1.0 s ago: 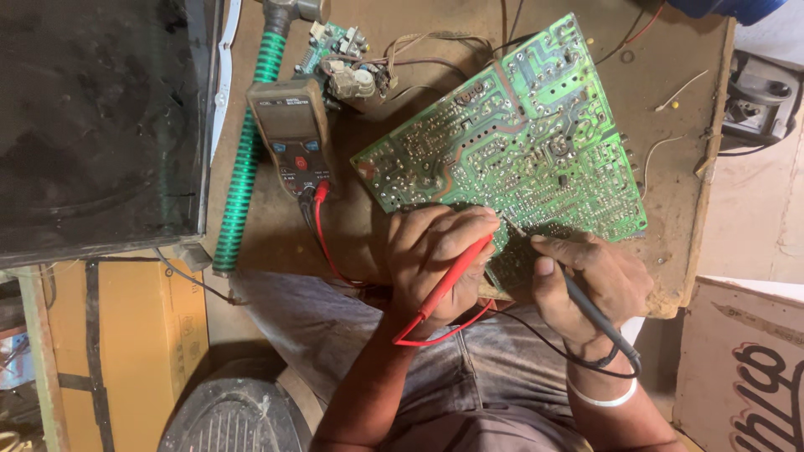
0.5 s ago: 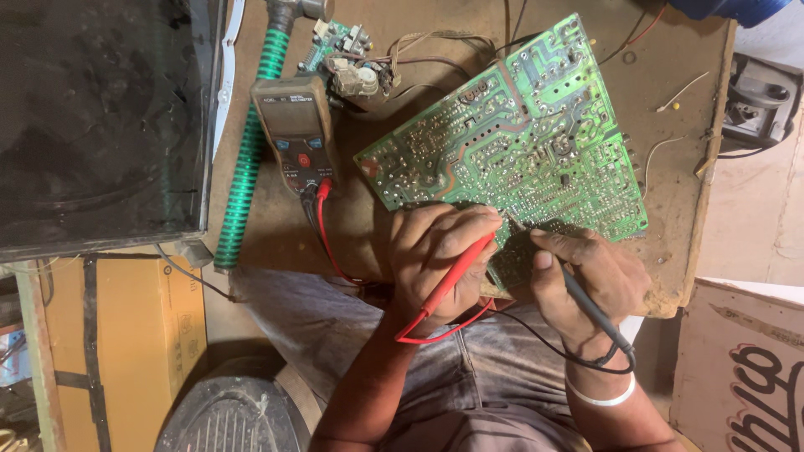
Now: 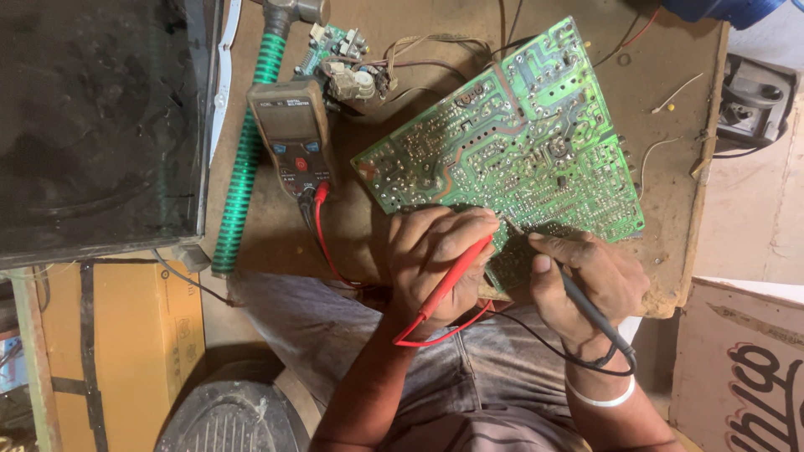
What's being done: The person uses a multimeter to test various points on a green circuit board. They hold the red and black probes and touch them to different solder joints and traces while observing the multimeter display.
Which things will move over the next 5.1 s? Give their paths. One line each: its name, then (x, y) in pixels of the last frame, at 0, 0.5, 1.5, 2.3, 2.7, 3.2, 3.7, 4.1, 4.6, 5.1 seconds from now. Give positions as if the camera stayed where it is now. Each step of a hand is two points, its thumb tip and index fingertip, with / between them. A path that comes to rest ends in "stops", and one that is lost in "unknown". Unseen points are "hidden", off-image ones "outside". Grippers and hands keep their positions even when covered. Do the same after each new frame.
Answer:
red multimeter probe: (452, 276) (452, 258) (443, 250) (445, 259) (445, 257) (444, 255) (444, 255) (451, 296) (452, 304) (444, 315)
black multimeter probe: (574, 293) (574, 292) (579, 301) (573, 296) (574, 295) (576, 291) (575, 292) (544, 308) (528, 325) (525, 332)
left hand: (494, 238)/(492, 219) (489, 229)/(492, 208) (486, 227)/(489, 204) (486, 233)/(486, 211) (486, 231)/(486, 210) (486, 233)/(485, 211) (483, 234)/(486, 212) (479, 279)/(459, 266) (475, 262)/(467, 265) (472, 275)/(460, 269)
right hand: (539, 249)/(541, 238) (538, 248)/(543, 237) (545, 258)/(552, 247) (538, 249)/(541, 238) (536, 247)/(540, 236) (539, 246)/(543, 238) (541, 250)/(545, 240) (516, 298)/(548, 278) (491, 304)/(509, 295) (482, 311)/(503, 301)

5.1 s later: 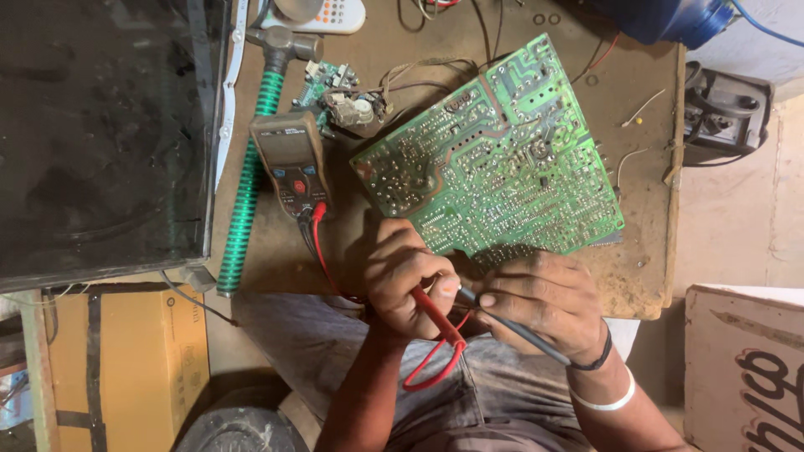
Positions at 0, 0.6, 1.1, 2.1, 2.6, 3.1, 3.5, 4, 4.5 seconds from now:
red multimeter probe: (432, 313) (439, 344) (426, 304) (427, 318) (438, 321) (330, 380) (331, 363) (264, 382) (317, 360)
black multimeter probe: (510, 324) (526, 335) (537, 329) (549, 335) (563, 334) (557, 317) (564, 306) (558, 298) (558, 298)
left hand: (455, 272)/(445, 268) (492, 295)/(488, 291) (498, 298)/(487, 301) (494, 303)/(478, 307) (511, 305)/(492, 307) (337, 349)/(356, 296) (351, 324)/(352, 291) (236, 371)/(263, 287) (328, 322)/(330, 308)
right hand: (469, 308)/(487, 295) (481, 316)/(501, 304) (497, 308)/(523, 296) (491, 314)/(516, 298) (506, 320)/(535, 292) (502, 274)/(519, 279) (511, 260)/(525, 260) (510, 259)/(520, 251) (508, 260)/(520, 252)

